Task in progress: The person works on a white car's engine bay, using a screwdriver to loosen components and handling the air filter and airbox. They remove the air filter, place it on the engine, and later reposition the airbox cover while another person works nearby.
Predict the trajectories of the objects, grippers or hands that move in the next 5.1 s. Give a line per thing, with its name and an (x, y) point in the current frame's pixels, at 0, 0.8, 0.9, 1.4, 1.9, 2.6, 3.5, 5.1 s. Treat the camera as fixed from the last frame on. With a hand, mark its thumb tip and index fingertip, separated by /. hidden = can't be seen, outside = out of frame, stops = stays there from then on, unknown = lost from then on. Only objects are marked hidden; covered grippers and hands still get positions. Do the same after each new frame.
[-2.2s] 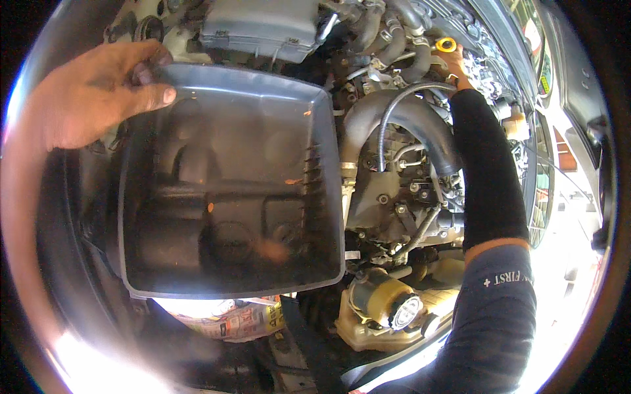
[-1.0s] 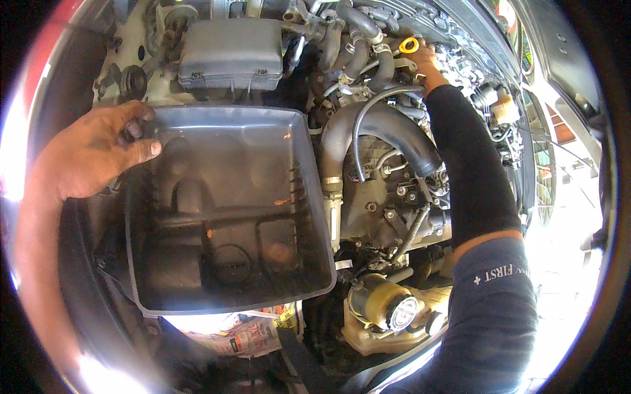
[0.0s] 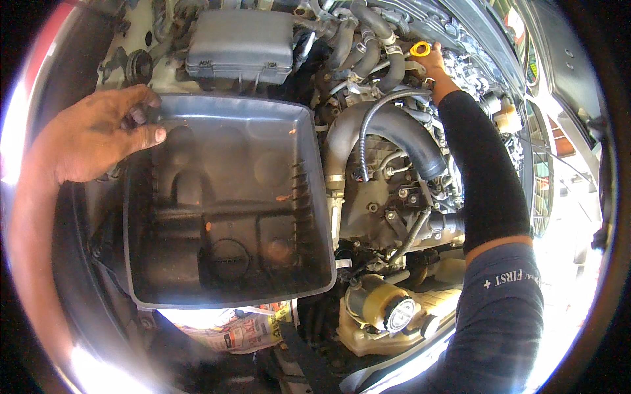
left hand: (157, 134)/(145, 108) (156, 136)/(147, 111) (157, 137)/(147, 114) (156, 137)/(144, 111) (156, 140)/(144, 112) (459, 40)/(443, 25) (377, 39)/(374, 30) (369, 32)/(365, 25)
right hand: (408, 63)/(407, 57) (411, 64)/(418, 40) (407, 59)/(420, 42) (413, 61)/(416, 51) (410, 66)/(409, 54) (398, 52)/(401, 46) (386, 40)/(393, 31) (397, 37)/(394, 33)

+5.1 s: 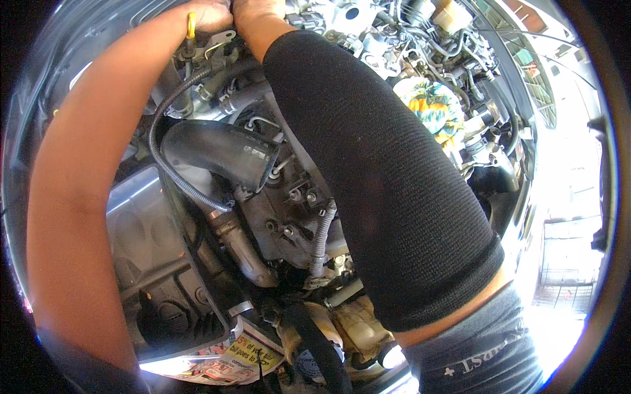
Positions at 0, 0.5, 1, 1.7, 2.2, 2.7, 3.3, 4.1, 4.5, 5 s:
left hand: (219, 22)/(216, 17) (219, 19)/(214, 17) (211, 25)/(214, 21) (209, 24)/(209, 22) (214, 21)/(217, 17) (218, 21)/(221, 17) (215, 26)/(220, 22) (230, 23)/(227, 20) stops
right hand: (239, 7)/(240, 5) (238, 7)/(239, 4) (239, 6)/(240, 5) (240, 3)/(243, 2) (240, 4)/(241, 4) (240, 3)/(243, 2) (239, 7)/(246, 0) (262, 5)/outside stops

